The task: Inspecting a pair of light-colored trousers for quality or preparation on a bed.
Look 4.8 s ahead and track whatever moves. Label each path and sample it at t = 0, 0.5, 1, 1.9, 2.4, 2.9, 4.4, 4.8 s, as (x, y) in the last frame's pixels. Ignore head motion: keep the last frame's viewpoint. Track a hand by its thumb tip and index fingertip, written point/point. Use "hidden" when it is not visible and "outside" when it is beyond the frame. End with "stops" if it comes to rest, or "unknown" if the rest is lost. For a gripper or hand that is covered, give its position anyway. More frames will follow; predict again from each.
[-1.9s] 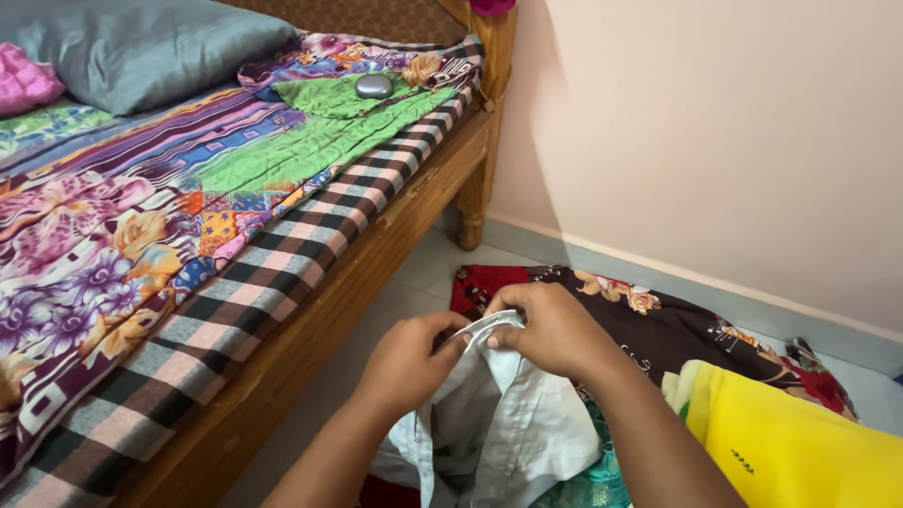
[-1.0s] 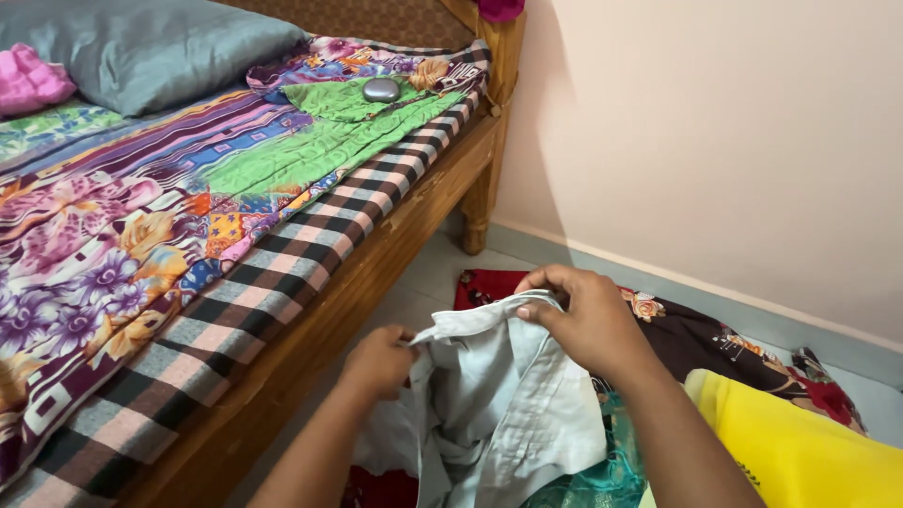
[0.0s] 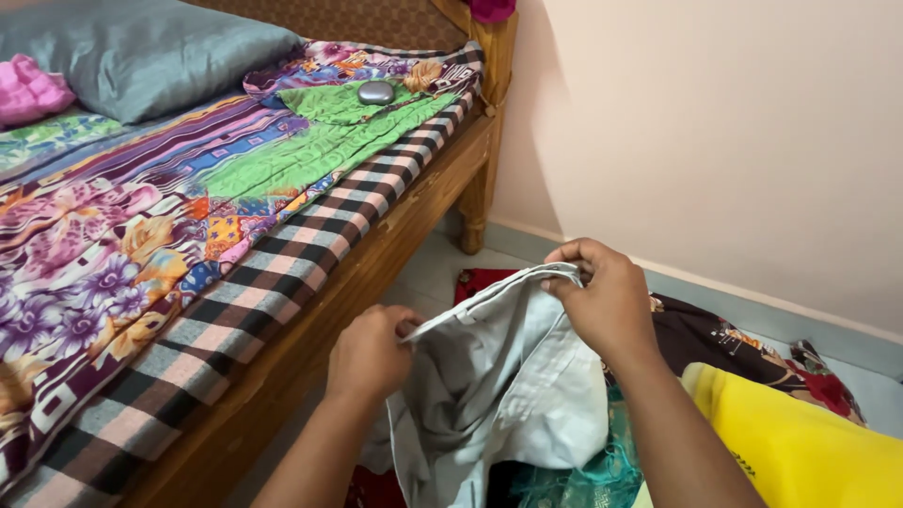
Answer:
light grey trousers: (491, 384) (477, 385) (483, 370) (484, 377) (487, 384) (486, 407) (502, 405) (500, 374)
left hand: (408, 347)/(420, 325) (411, 306)/(397, 317) (413, 310)/(394, 339) (393, 297)/(405, 300) (475, 330)/(435, 258) (472, 320)/(458, 295) (414, 372)/(453, 355) (442, 365)/(440, 356)
right hand: (547, 283)/(551, 266) (539, 284)/(551, 266) (551, 258)/(559, 242) (531, 282)/(543, 263) (514, 310)/(517, 290) (508, 334)/(503, 285) (587, 353)/(585, 337) (615, 267)/(599, 273)

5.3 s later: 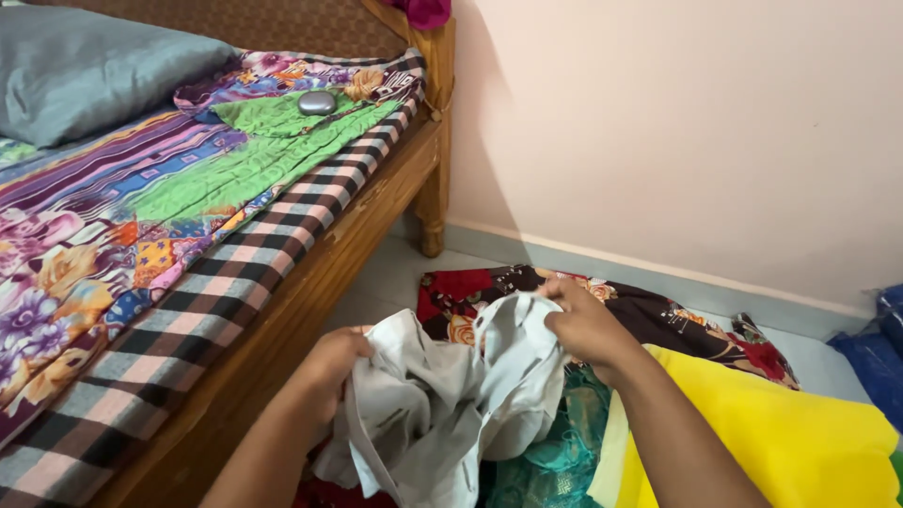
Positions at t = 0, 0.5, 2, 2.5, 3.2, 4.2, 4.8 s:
light grey trousers: (444, 398) (440, 412) (445, 412) (451, 421) (434, 395) (462, 376) (471, 389)
left hand: (373, 349)/(392, 341) (400, 354)/(397, 347) (409, 337)/(406, 327) (447, 342)/(433, 355) (380, 302)/(376, 292) (458, 398)/(429, 357) (415, 354)/(416, 333)
right hand: (548, 323)/(533, 307) (501, 353)/(493, 339) (499, 351)/(490, 341) (485, 347)/(481, 334) (521, 353)/(516, 336) (507, 280)/(497, 278) (533, 299)/(525, 279)

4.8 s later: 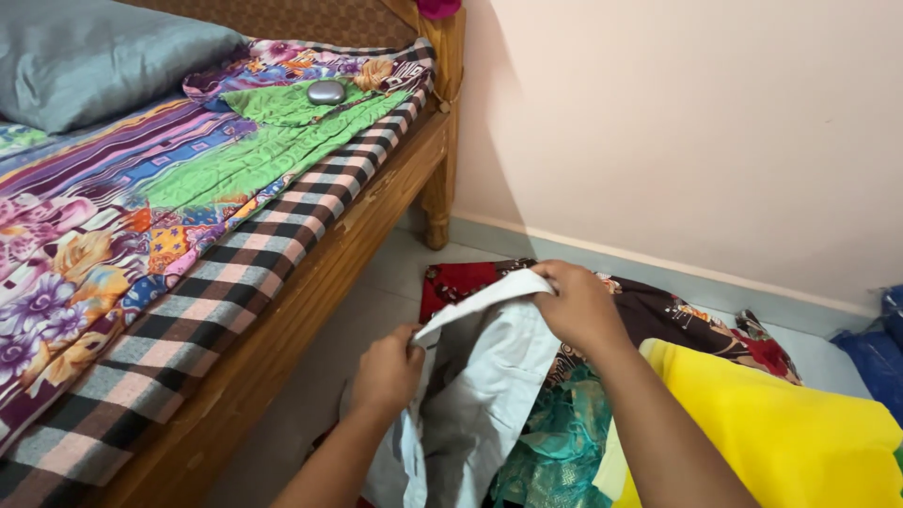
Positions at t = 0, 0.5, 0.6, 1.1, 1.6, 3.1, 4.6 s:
light grey trousers: (473, 384) (481, 375) (482, 375) (474, 367) (474, 365) (444, 405) (473, 345)
left hand: (416, 349)/(417, 327) (454, 371)/(448, 360) (459, 372)/(450, 361) (504, 387)/(438, 338) (432, 345)/(437, 314) (430, 325)/(349, 239) (439, 354)/(407, 292)
right hand: (536, 294)/(529, 275) (549, 274)/(534, 273) (538, 275)/(526, 265) (494, 301)/(487, 273) (498, 288)/(508, 270) (436, 370)/(426, 279) (528, 244)/(534, 244)

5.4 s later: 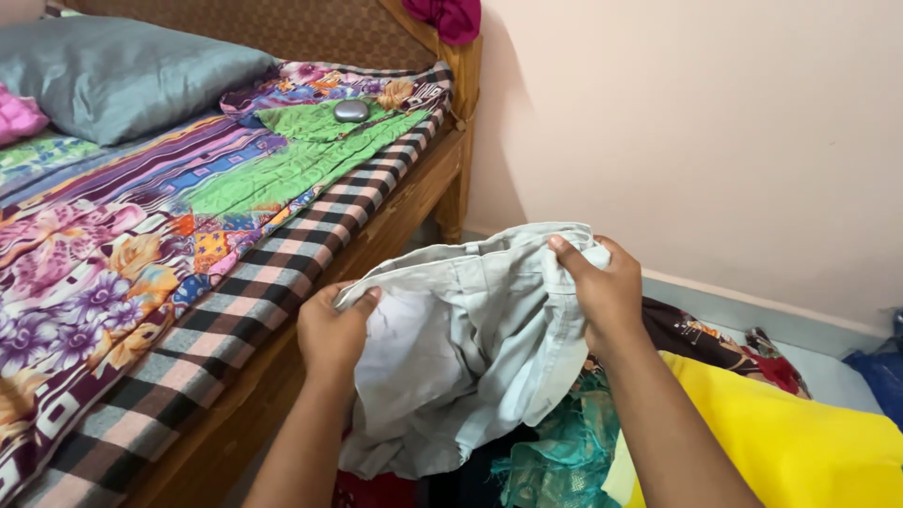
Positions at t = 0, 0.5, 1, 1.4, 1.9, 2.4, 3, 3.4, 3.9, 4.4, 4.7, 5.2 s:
light grey trousers: (466, 346) (481, 314) (433, 278) (475, 91) (441, 255) (397, 420) (419, 388) (429, 383) (430, 399) (430, 391) (425, 419) (416, 399)
left hand: (376, 291)/(365, 290) (428, 241)/(434, 233) (534, 79)/outside unknown
right hand: (555, 240)/(558, 242) (530, 216)/(526, 208) outside outside outside (414, 268)/(405, 254) (469, 275)/(467, 292) (479, 296)/(512, 284) (468, 330)/(474, 321) (455, 313)/(454, 301) (450, 287)/(426, 295) (441, 319)/(441, 296)

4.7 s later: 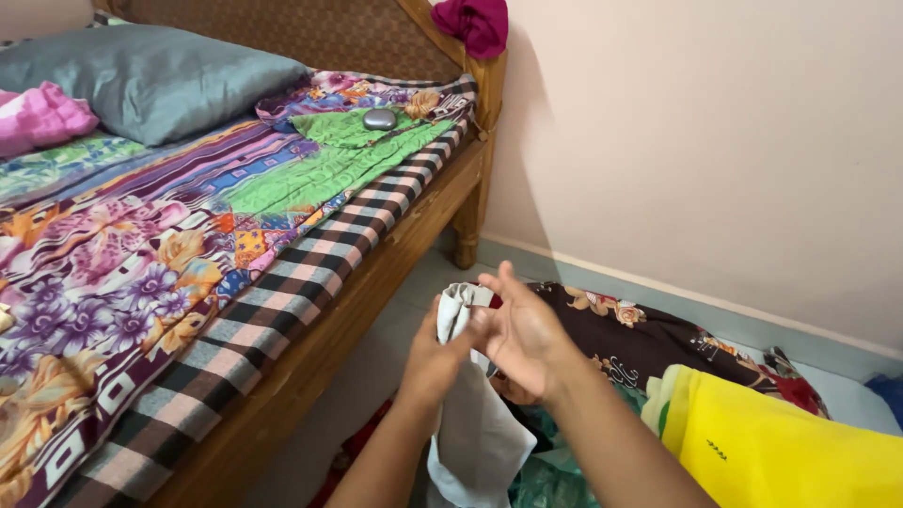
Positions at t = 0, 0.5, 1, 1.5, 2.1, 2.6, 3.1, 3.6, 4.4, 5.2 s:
light grey trousers: (473, 416) (461, 393) (446, 385) (444, 386) (441, 389) (434, 399) (446, 428) (454, 403) (471, 394) (474, 424)
left hand: (469, 311)/(462, 292) (428, 308)/(434, 296) (385, 301)/(397, 292) (387, 303)/(396, 288) (411, 306)/(421, 301) (336, 274)/(384, 293) (454, 345)/(462, 350) (411, 331)/(424, 329) (418, 325)/(413, 309) (457, 331)/(454, 326)
right hand: (505, 266)/(472, 277) (495, 301)/(491, 278) (521, 367)/(515, 291) (493, 391)/(483, 371) (511, 326)/(517, 311) (504, 338)/(506, 321) (484, 371)/(473, 363) (523, 313)/(510, 307) (526, 318)/(526, 264) (511, 355)/(476, 361)

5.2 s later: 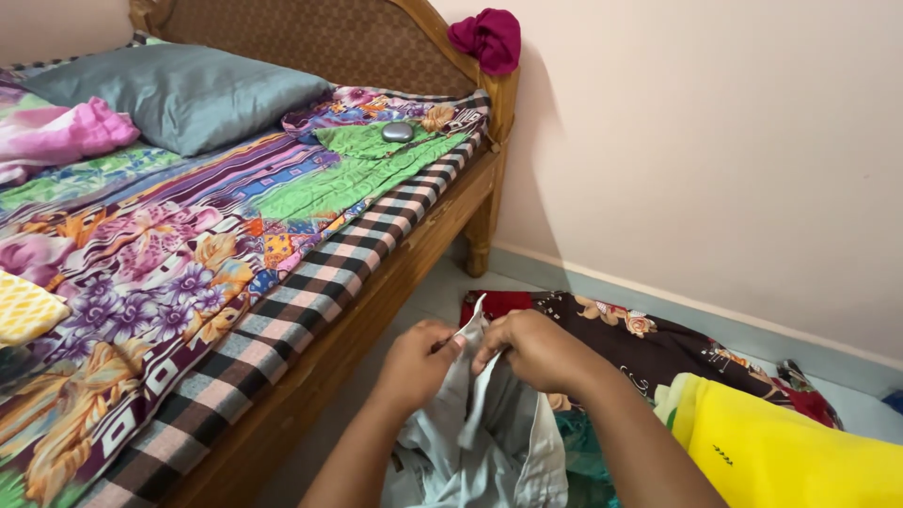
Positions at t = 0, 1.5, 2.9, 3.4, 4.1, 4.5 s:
light grey trousers: (477, 430) (480, 428) (478, 411) (482, 419) stops
left hand: (463, 338)/(460, 334) (464, 330)/(475, 339) (439, 319)/(429, 305) (455, 328)/(460, 317) (466, 340)/(469, 324) (472, 340)/(478, 317)
right hand: (515, 363)/(480, 368) (499, 344)/(494, 331) (508, 331)/(494, 330) (495, 348)/(485, 338) (496, 338)/(495, 307) (491, 330)/(503, 318)

